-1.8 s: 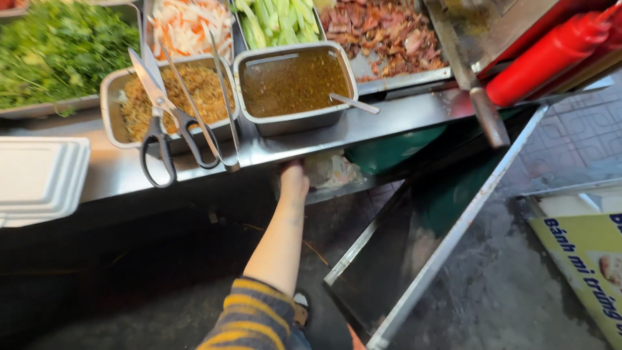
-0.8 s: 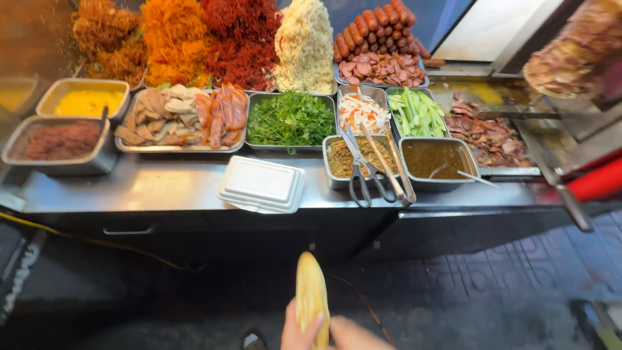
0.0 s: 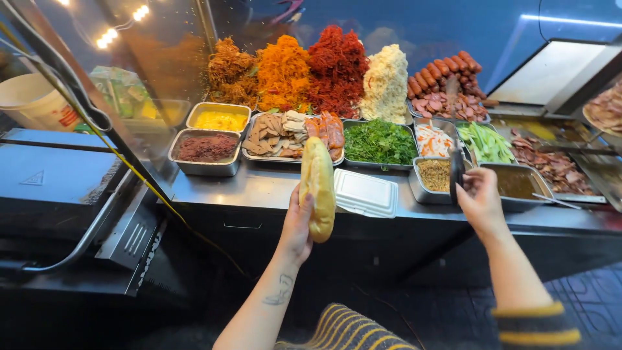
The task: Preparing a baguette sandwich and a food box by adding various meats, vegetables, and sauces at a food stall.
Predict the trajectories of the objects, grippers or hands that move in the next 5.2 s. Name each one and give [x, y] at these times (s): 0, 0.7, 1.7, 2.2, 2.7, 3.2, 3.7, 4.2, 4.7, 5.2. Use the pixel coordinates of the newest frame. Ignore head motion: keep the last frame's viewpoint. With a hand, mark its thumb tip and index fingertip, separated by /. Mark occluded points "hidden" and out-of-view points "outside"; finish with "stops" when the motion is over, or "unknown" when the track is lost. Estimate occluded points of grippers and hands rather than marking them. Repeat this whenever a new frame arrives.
baguette roll: [318, 190] [271, 152] [299, 175] [309, 196] [302, 236] [207, 245] [297, 200] [351, 211] [372, 209] [408, 229]
black-handled scissors: [457, 170] [338, 256] [338, 247] [342, 242] [336, 256] [300, 227] [283, 174] stops
left hand: [309, 191]/[307, 178] [263, 158]/[263, 151] [295, 181]/[291, 173] [302, 203]/[300, 192] [298, 201]/[296, 181] [194, 221]/[166, 211] [313, 252]/[280, 227] [334, 232]/[331, 188] [369, 251]/[369, 214] [398, 212]/[394, 194]
right hand: [451, 188]/[462, 180] [369, 273]/[335, 293] [359, 263]/[326, 276] [365, 253]/[335, 274] [360, 265]/[336, 292] [297, 234]/[312, 242] [296, 206]/[298, 186] [368, 226]/[365, 190] [392, 212]/[394, 191] [413, 204]/[417, 185]

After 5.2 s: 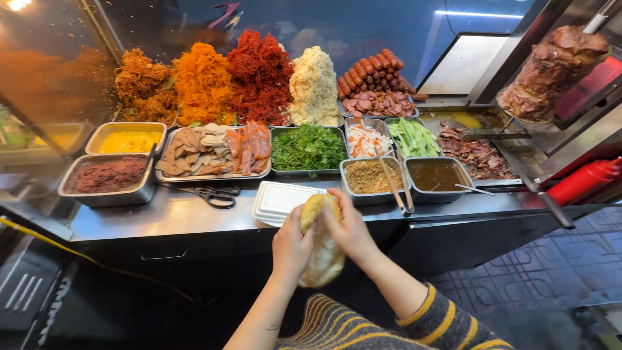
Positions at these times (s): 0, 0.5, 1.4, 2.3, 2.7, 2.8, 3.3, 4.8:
baguette roll: [322, 241] [341, 240] [125, 239] [93, 154] [104, 146] [103, 143] [118, 161] [202, 133]
metal tongs: [398, 181] [392, 170] [182, 129] [129, 125] [143, 121] [148, 131] [162, 118] [290, 146]
left hand: [312, 224]/[307, 205] [320, 240]/[340, 228] [92, 252]/[121, 230] [63, 149]/[91, 141] [77, 145]/[101, 132] [74, 145]/[98, 131] [85, 162]/[111, 146] [180, 126]/[200, 121]
right hand: [322, 215]/[329, 193] [375, 184]/[396, 165] [196, 139]/[199, 133] [142, 133]/[135, 119] [159, 133]/[159, 126] [162, 137]/[164, 136] [182, 122]/[175, 113] [291, 159]/[300, 151]

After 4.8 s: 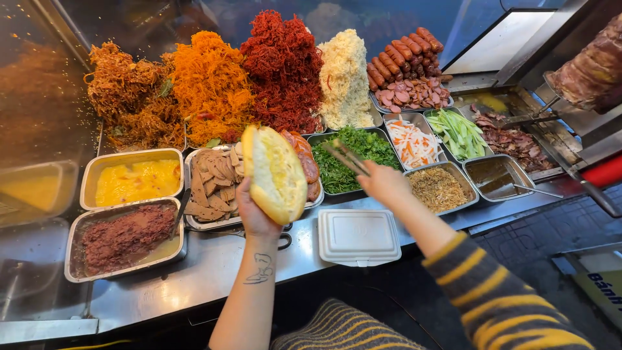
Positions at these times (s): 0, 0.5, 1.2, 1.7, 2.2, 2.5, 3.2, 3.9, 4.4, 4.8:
baguette roll: [274, 175] [310, 183] [344, 182] [401, 168] [422, 156] [399, 150] [400, 134] [410, 134] [415, 140] [426, 141]
metal tongs: [352, 162] [355, 175] [388, 175] [447, 164] [455, 150] [467, 130] [448, 140] [461, 121] [474, 133] [480, 135]
bunch of green herbs: hidden [311, 140] [345, 187] [402, 170] [422, 155] [403, 152] [405, 141] [404, 124] [400, 120] [396, 117]
portion of pickled radish and carrot: hidden hidden hidden hidden hidden hidden [419, 118] [414, 136] [418, 141] [431, 141]
left hand: [250, 173]/[262, 155] [293, 177]/[299, 164] [330, 180]/[327, 163] [389, 162]/[377, 147] [408, 152]/[397, 137] [390, 138]/[375, 133] [394, 132]/[380, 124] [399, 128]/[401, 121] [409, 124]/[410, 127] [426, 131]/[402, 122]
right hand: [361, 181]/[364, 167] [375, 204]/[371, 185] [406, 206]/[403, 182] [469, 190]/[461, 169] [483, 171]/[471, 152] [487, 149]/[480, 135] [472, 158]/[461, 146] [481, 140]/[476, 128] [485, 148]/[483, 141] [502, 153]/[491, 152]

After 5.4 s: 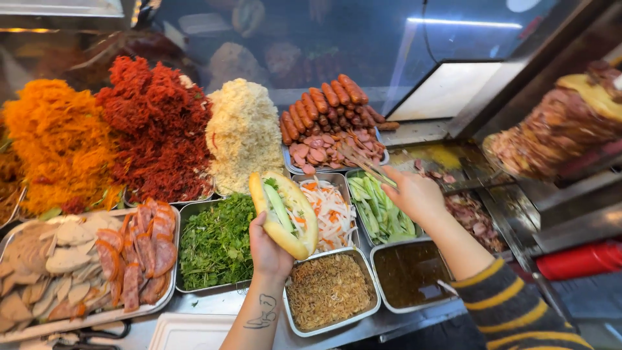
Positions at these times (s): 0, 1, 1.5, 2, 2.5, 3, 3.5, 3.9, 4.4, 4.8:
baguette roll: [283, 215] [292, 217] [292, 218] [291, 222] [291, 225] [291, 228] [292, 228] [293, 227] [293, 215] [292, 218]
metal tongs: [369, 166] [322, 169] [334, 200] [353, 162] [357, 164] [349, 151] [341, 168] [357, 169] [340, 224] [334, 234]
bunch of green herbs: [272, 187] [281, 188] [282, 192] [283, 193] [283, 195] [283, 197] [282, 198] [284, 196] [282, 183] [283, 187]
portion of pickled radish and carrot: [294, 219] [303, 222] [304, 223] [303, 228] [303, 231] [303, 234] [303, 234] [305, 233] [305, 224] hidden
cucumber strip: [278, 207] [291, 220] [291, 220] [289, 225] [290, 228] [289, 231] [290, 232] [292, 230] [292, 221] hidden
sausage slice: hidden hidden hidden hidden hidden hidden hidden hidden [287, 200] [291, 239]
left hand: [265, 209]/[273, 196] [275, 214]/[274, 198] [274, 210]/[283, 193] [270, 215]/[286, 202] [272, 218]/[288, 208] [272, 222]/[288, 211] [272, 222]/[289, 212] [275, 219]/[288, 206] [267, 215]/[283, 200] [274, 217]/[280, 200]
right hand: [385, 188]/[384, 170] [342, 184]/[336, 169] [368, 213]/[355, 195] [368, 179]/[366, 159] [372, 176]/[369, 165] [371, 170]/[368, 157] [358, 179]/[358, 168] [374, 181]/[373, 170] [374, 250]/[367, 228] [367, 255]/[361, 227]

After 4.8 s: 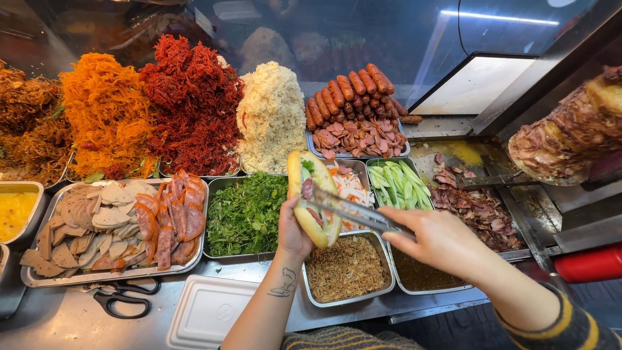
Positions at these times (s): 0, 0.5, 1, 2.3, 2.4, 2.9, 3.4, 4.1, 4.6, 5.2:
baguette roll: [314, 198] [308, 216] [312, 216] [304, 209] [299, 206] [268, 203] [286, 214] [307, 222] [193, 212] [220, 234]
metal tongs: [358, 213] [360, 154] [362, 148] [362, 205] [356, 229] [384, 253] [383, 274] [357, 234] [391, 246] [313, 156]
sausage slice: [308, 190] [306, 202] [308, 204] [303, 202] [297, 199] [290, 204] [284, 209] [307, 219] [189, 203] [217, 226]
sausage slice: [316, 214] [314, 230] [310, 232] [307, 227] [305, 223] [297, 231] [289, 238] [306, 250] [203, 230] [227, 255]
sausage slice: hidden hidden hidden [299, 176] [296, 171] [290, 177] [285, 181] [310, 190] [183, 175] [213, 199]
left hand: [298, 196]/[303, 181] [298, 204]/[289, 188] [293, 210]/[299, 199] [279, 196]/[302, 181] [268, 194]/[291, 176] [247, 197]/[261, 171] [275, 209]/[277, 185] [286, 216]/[305, 207] [147, 209]/[186, 183] [204, 223]/[215, 202]
right hand: [389, 233]/[384, 208] [379, 163]/[379, 155] [382, 151]/[378, 150] [392, 230]/[384, 204] [386, 250]/[377, 225] [406, 275]/[403, 247] [407, 308]/[401, 280] [380, 271]/[378, 242] [405, 280]/[408, 250] [324, 168]/[332, 167]

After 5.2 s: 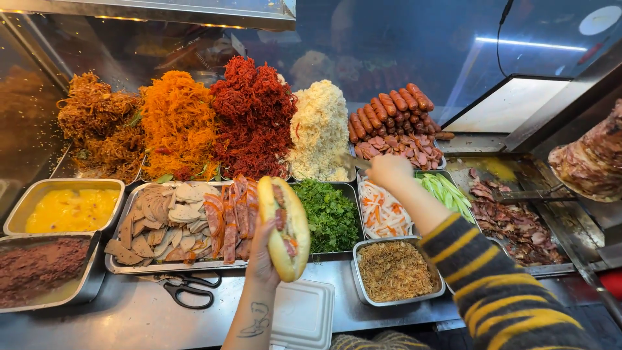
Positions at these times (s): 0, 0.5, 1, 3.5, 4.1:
baguette roll: [284, 227] [318, 204] [331, 207] outside outside
metal tongs: [356, 163] [370, 191] [379, 218] outside outside
sausage slice: [281, 220] [318, 196] hidden hidden hidden
sausage slice: [290, 247] [328, 218] hidden hidden hidden
sausage slice: [278, 195] [310, 177] hidden hidden hidden
pinch of pale meat floss: [335, 159] [323, 164] [334, 197] hidden hidden
left hand: [273, 216]/[277, 200] [304, 195]/[304, 179] [309, 200]/[333, 198] outside outside
right hand: [367, 174]/[373, 174] [390, 218]/[385, 199] [399, 247]/[395, 219] outside outside

